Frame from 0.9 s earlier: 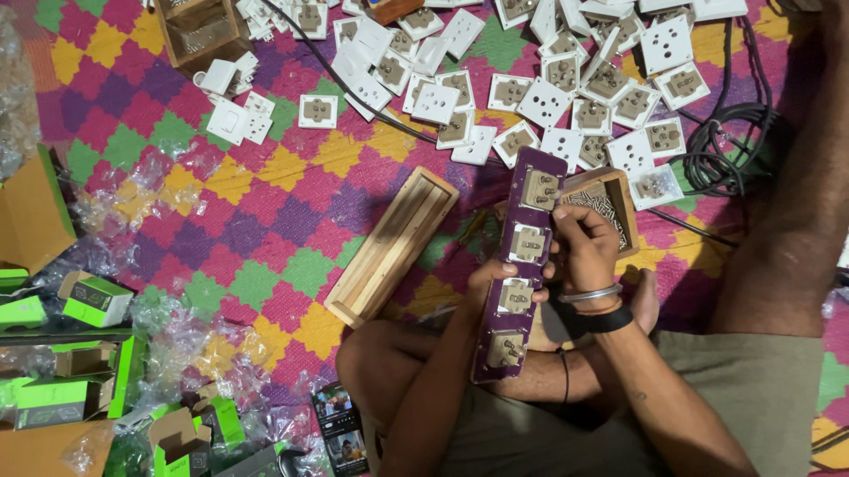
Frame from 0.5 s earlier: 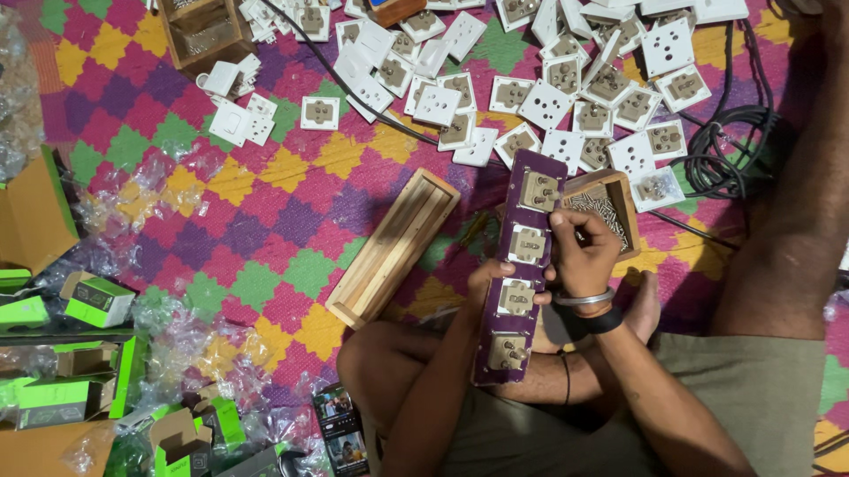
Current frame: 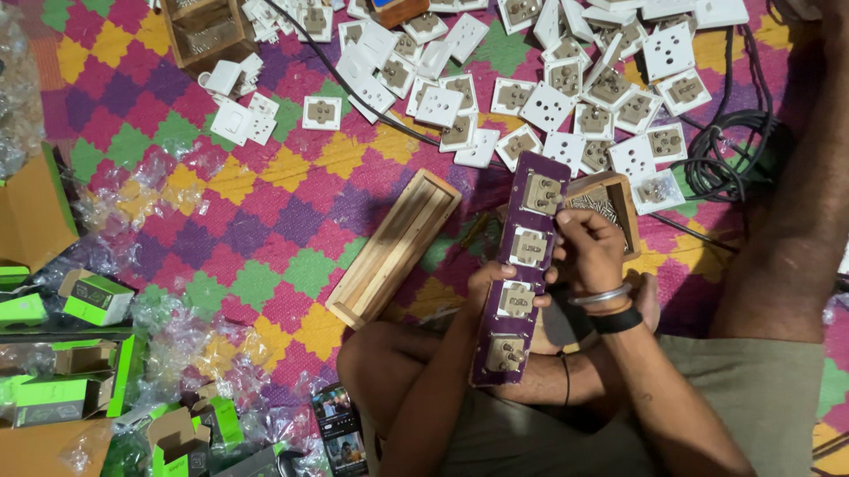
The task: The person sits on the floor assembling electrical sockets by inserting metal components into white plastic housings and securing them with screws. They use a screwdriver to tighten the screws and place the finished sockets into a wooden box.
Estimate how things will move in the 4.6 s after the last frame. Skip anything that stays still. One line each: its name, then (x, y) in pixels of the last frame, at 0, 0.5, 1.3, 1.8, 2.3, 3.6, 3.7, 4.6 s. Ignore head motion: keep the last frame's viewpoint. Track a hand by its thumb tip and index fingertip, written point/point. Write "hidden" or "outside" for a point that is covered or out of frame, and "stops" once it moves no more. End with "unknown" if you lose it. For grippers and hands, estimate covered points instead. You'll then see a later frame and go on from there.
purple switchboard panel with white sockets: (521, 270) (522, 271) (520, 270) (519, 274) (466, 225) (474, 211) (473, 182) outside
long wooden switchboard box: (394, 248) (394, 248) (394, 248) (394, 248) (394, 248) (473, 231) (471, 199) outside
left hand: (508, 272)/(550, 238) (507, 270)/(547, 240) (505, 266)/(545, 231) (504, 267)/(546, 233) (487, 241)/(447, 178) (442, 243)/(427, 194) (421, 220)/(375, 173) (402, 225)/(365, 184)
right hand: (566, 218)/(561, 223) (562, 219)/(562, 217) (576, 229)/(561, 209) (583, 229)/(564, 213) (612, 245)/(608, 244) (572, 208)/(568, 195) (574, 202)/(574, 192) (446, 87)/(443, 89)

